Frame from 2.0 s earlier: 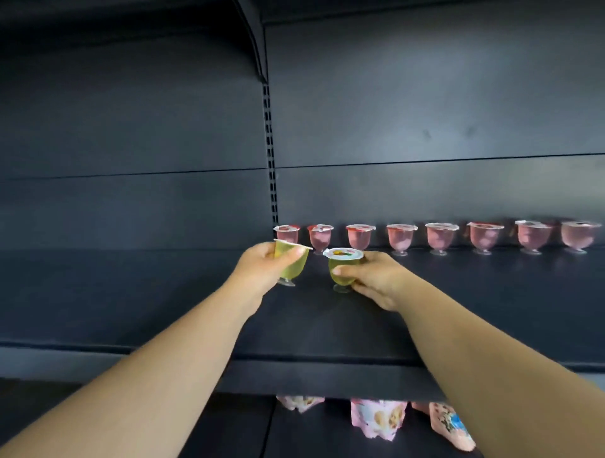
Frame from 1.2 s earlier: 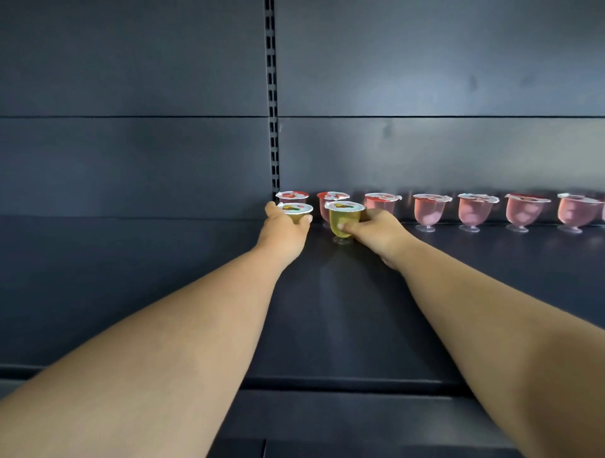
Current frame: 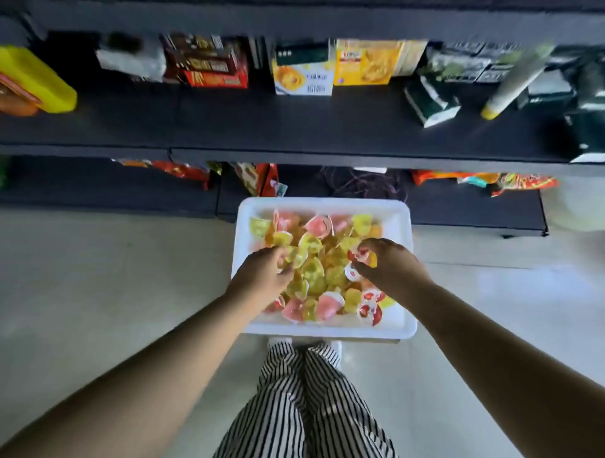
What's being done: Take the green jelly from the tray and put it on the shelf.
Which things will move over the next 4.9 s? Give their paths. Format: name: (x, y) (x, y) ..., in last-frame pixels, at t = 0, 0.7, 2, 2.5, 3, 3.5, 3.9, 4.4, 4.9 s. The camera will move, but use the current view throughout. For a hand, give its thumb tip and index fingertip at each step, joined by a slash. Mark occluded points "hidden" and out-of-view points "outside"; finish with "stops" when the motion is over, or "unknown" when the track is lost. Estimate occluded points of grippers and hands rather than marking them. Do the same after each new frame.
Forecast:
pink jelly cup: (293, 310) (296, 308) (308, 278) (322, 76) hidden hidden hidden hidden hidden
pink jelly cup: (328, 305) (326, 306) (352, 272) (520, 81) hidden hidden hidden hidden hidden
left hand: (295, 262)/(288, 254) (304, 313)/(290, 301) (301, 273)/(314, 268) (341, 108)/(336, 71) unknown
right hand: (350, 258)/(355, 242) (320, 300)/(341, 291) (357, 262)/(352, 261) (469, 79)/(418, 46) unknown

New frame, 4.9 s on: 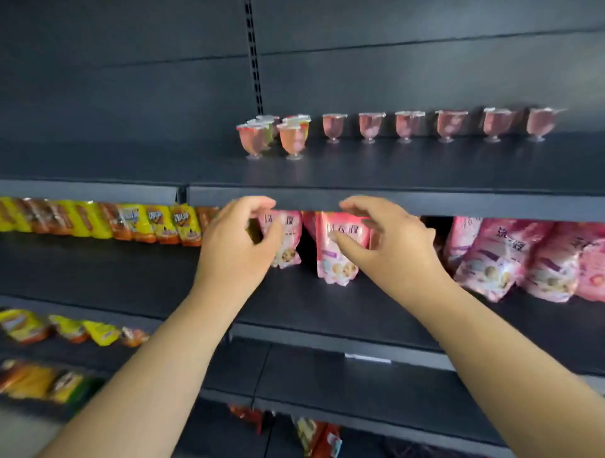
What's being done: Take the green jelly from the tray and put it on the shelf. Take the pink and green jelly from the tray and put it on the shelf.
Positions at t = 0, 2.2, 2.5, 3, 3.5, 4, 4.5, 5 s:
green jelly cup: hidden outside outside (344, 405) (240, 160) (227, 144) hidden hidden
green jelly cup: hidden outside outside outside (345, 159) (254, 139) hidden hidden
left hand: (283, 212)/(274, 197) outside outside (352, 398)/(343, 378) (261, 152)/(248, 145) (254, 156)/(215, 133) (335, 379)/(325, 364) outside
right hand: (329, 236)/(330, 205) outside outside (423, 413)/(424, 397) (326, 173)/(327, 154) (279, 165)/(300, 158) (373, 385)/(376, 353) outside

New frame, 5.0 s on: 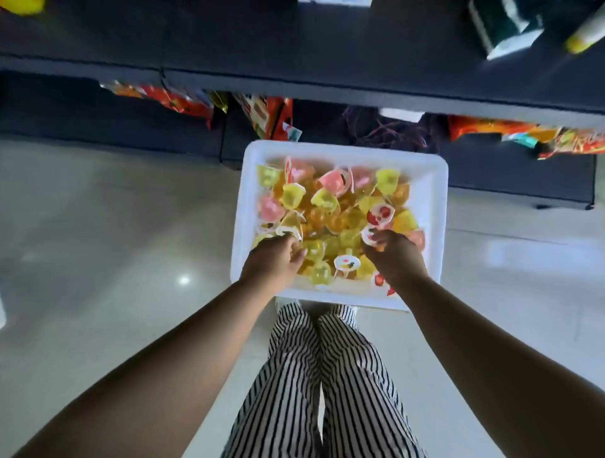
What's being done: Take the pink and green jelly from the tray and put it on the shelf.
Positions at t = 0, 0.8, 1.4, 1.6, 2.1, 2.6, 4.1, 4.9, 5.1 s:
pink jelly cup: (283, 265) (288, 262) (293, 247) (294, 247) (330, 186) hidden hidden hidden hidden
green jelly cup: (347, 265) (342, 261) (338, 244) (329, 243) (406, 203) hidden hidden hidden hidden
left hand: (305, 244)/(297, 239) (297, 269)/(278, 254) (305, 246)/(292, 240) (304, 243)/(292, 240) (351, 192)/(338, 183) unknown
right hand: (361, 245)/(368, 236) (338, 257)/(347, 258) (335, 238)/(336, 238) (317, 249)/(335, 237) (386, 202)/(392, 203) unknown

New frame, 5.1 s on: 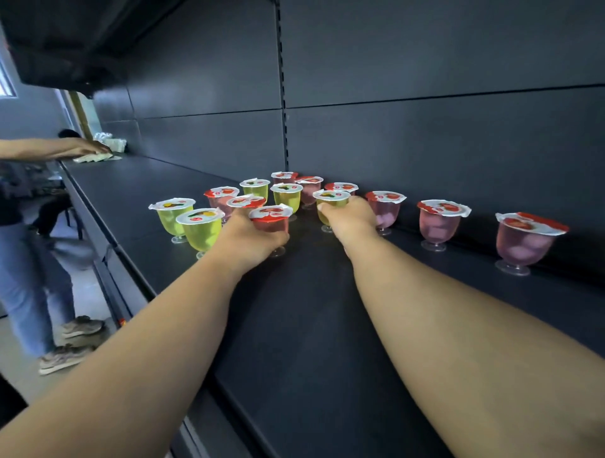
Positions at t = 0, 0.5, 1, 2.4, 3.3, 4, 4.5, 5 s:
left hand: (287, 233)/(281, 222) (296, 237)/(279, 225) (272, 329)/(275, 302) outside outside outside outside outside
right hand: (324, 201)/(329, 204) (323, 212)/(329, 206) (410, 373)/(415, 295) outside outside outside outside outside

